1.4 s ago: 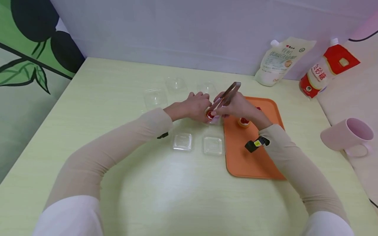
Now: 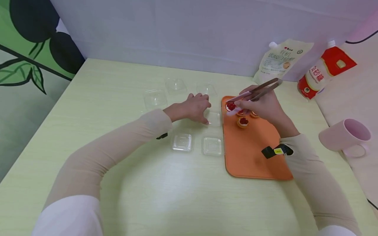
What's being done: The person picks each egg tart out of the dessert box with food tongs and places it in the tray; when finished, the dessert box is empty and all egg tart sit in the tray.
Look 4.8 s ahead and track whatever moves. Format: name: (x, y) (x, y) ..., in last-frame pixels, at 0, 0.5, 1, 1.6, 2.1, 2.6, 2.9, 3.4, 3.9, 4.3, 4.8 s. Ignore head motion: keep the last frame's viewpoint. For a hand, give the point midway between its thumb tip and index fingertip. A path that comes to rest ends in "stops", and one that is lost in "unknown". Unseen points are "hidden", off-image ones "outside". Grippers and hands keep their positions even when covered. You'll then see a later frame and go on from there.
metal food tongs with pink tips: (254, 95) (287, 102) (283, 111) (283, 112) (285, 114) (288, 113) (297, 109) (293, 104) (288, 99) (286, 93) (295, 106)
egg tart with red topping: (231, 106) (259, 112) (258, 121) stops
right hand: (232, 100) (262, 104) (261, 113) (261, 114) (263, 114) (266, 112) (272, 105) (285, 98) (304, 93) (283, 96) (289, 104)

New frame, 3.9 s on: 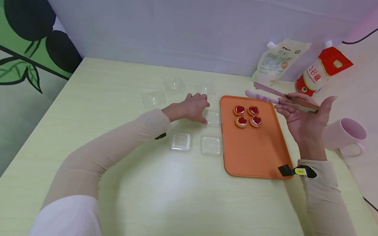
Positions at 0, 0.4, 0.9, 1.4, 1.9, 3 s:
metal food tongs with pink tips: (284, 99) (282, 93) (292, 106) (291, 121) (293, 126) (295, 125)
right hand: (300, 94) (279, 96) (285, 104) (282, 120) (287, 121) (280, 105)

